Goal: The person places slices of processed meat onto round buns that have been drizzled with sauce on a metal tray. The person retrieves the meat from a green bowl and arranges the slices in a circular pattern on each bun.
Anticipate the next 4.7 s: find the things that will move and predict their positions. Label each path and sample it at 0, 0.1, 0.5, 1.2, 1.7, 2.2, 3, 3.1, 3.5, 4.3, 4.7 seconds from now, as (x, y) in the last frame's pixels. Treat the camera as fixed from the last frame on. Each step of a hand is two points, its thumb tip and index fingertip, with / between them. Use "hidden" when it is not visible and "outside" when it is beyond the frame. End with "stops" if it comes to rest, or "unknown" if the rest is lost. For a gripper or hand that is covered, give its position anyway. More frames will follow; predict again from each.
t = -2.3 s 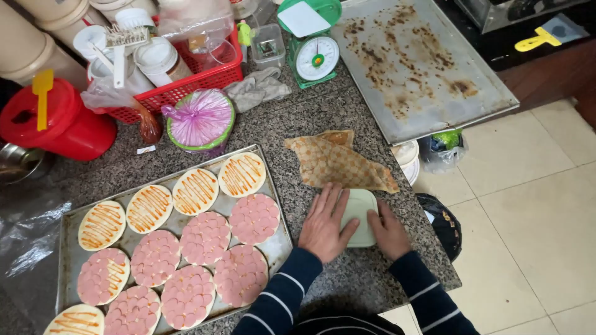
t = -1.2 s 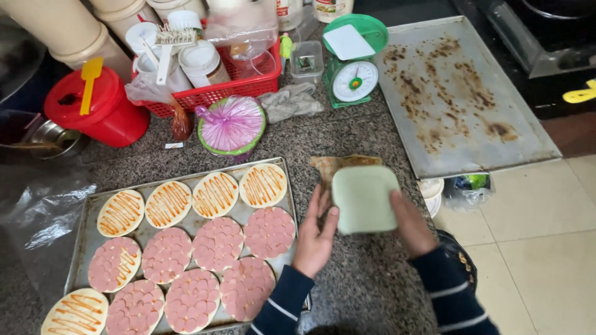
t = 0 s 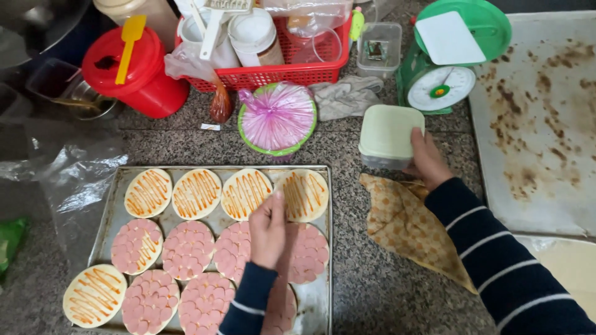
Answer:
green bowl of meat slices: (277, 119) (277, 119) (277, 119) (263, 106) (398, 294) outside outside stops
pink plastic bag: (276, 116) (276, 116) (276, 117) (263, 104) (389, 259) (424, 332) outside outside outside outside outside
left hand: (277, 195)/(282, 219) (273, 182)/(274, 203) (246, 127)/(241, 134) (229, 125)/(231, 130) (340, 252)/(337, 255) (375, 312)/(369, 308) outside/(422, 318) outside/(432, 328) outside/(466, 329) (420, 325)/(446, 296) outside/(472, 311)
right hand: (413, 122)/(421, 130) (412, 122)/(421, 129) (413, 125)/(418, 133) (467, 193)/(469, 192) (514, 320)/(483, 296) outside (447, 333)/(448, 325) (449, 334)/(453, 330) outside/(460, 334) outside outside

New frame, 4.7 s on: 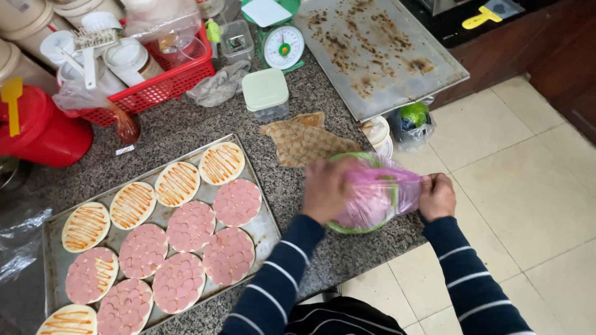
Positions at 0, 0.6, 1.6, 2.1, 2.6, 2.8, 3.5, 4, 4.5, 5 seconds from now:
green bowl of meat slices: (359, 194) (359, 194) (359, 194) (345, 188) (348, 207) (348, 207) (348, 207) (348, 207) (348, 207) hidden
pink plastic bag: (370, 194) (378, 186) (353, 179) (351, 163) (396, 208) (395, 215) (397, 212) (397, 212) (397, 212) hidden
left hand: (355, 182)/(356, 163) (359, 188)/(360, 178) (312, 217)/(308, 205) (319, 178)/(317, 175) (303, 185)/(299, 193) (302, 187)/(296, 179) (302, 227)/(304, 220) (324, 240)/(328, 234) outside/(535, 317) outside
right hand: (426, 175)/(427, 180) (369, 185)/(367, 180) (399, 200)/(401, 207) (375, 151)/(374, 160) (394, 198)/(390, 179) (397, 217)/(400, 198) (345, 217)/(336, 196) (357, 219)/(355, 202) (511, 281)/(509, 246) outside

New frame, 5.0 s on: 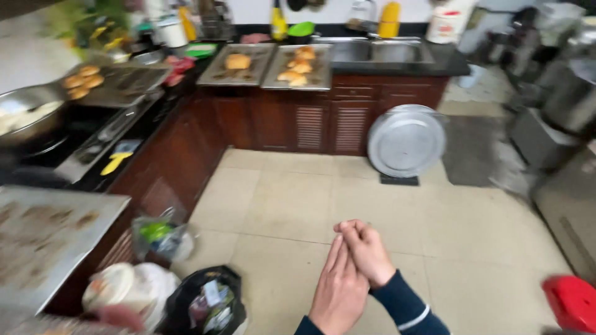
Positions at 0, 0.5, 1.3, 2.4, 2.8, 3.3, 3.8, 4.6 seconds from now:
left hand: (363, 277)/(364, 244) outside outside outside outside outside outside outside
right hand: (343, 228)/(339, 231) outside outside outside outside outside outside outside

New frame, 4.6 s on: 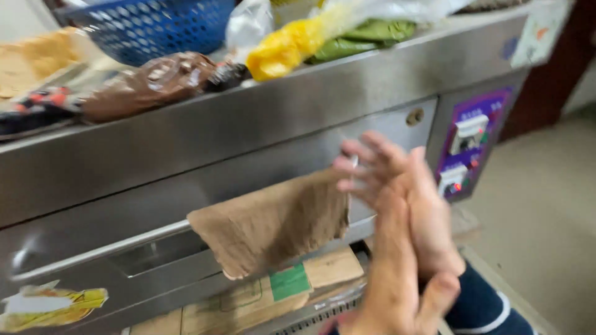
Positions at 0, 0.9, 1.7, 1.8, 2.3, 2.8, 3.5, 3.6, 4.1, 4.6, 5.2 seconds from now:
steel oven door: (214, 219) (214, 219) (214, 219) (214, 219) (182, 236) (165, 273) (166, 256) (168, 247) (172, 236) (229, 220) hidden
brown towel: (272, 223) (272, 223) (272, 223) (285, 217) (301, 206) (328, 276) (289, 234) (288, 227) (270, 213) (261, 233) hidden
right hand: (422, 152)/(368, 137) (500, 296)/(471, 266) (192, 229)/(186, 203) (213, 223)/(199, 193) (259, 215)/(247, 194) (279, 294)/(265, 276) (248, 244)/(241, 227) (247, 234)/(240, 219) (245, 221)/(235, 207) (294, 300)/(290, 256) unknown

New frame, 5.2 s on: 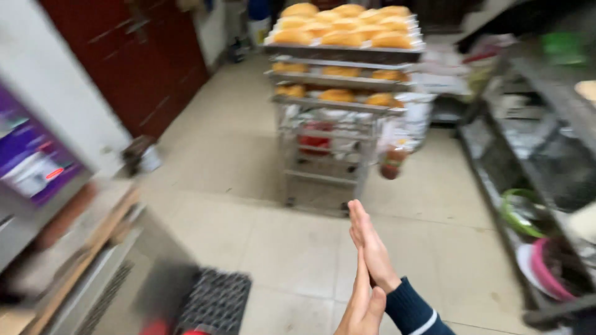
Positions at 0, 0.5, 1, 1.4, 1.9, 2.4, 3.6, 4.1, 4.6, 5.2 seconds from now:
left hand: (379, 289)/(361, 247) (527, 208)/(538, 182) (557, 180)/(579, 170) (585, 138)/(590, 137) outside outside outside outside outside outside
right hand: (365, 219)/(355, 203) (524, 181)/(513, 176) (577, 169)/(558, 186) outside outside outside outside outside outside outside

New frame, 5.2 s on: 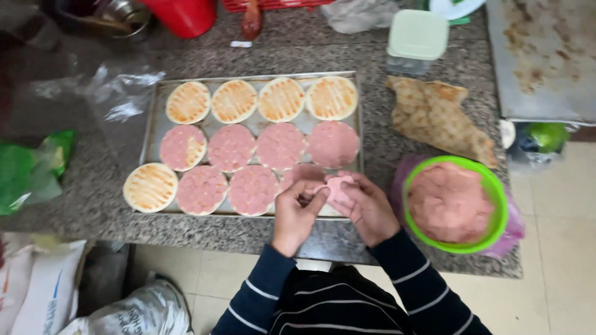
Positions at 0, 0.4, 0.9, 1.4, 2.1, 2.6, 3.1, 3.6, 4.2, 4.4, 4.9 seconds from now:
handful of pink meat slices: (339, 190) (251, 193) (182, 177) (204, 170) (220, 166) (214, 159) (194, 153) (188, 166) (208, 164) stops
left hand: (329, 192)/(327, 187) (242, 182)/(249, 176) (168, 169)/(171, 169) (173, 148)/(175, 151) (208, 147)/(204, 150) (193, 142)/(190, 146) (184, 158)/(182, 154) (173, 156)/(175, 155) (174, 152)/(174, 153) (184, 151)/(184, 154) (201, 154)/(193, 159)
right hand: (340, 185)/(339, 175) (255, 183)/(260, 178) (185, 174)/(187, 175) (199, 149)/(199, 161) (221, 149)/(217, 155) (218, 143)/(219, 143) (206, 141)/(202, 134) (199, 159)/(204, 162) (204, 159)/(209, 161) stops

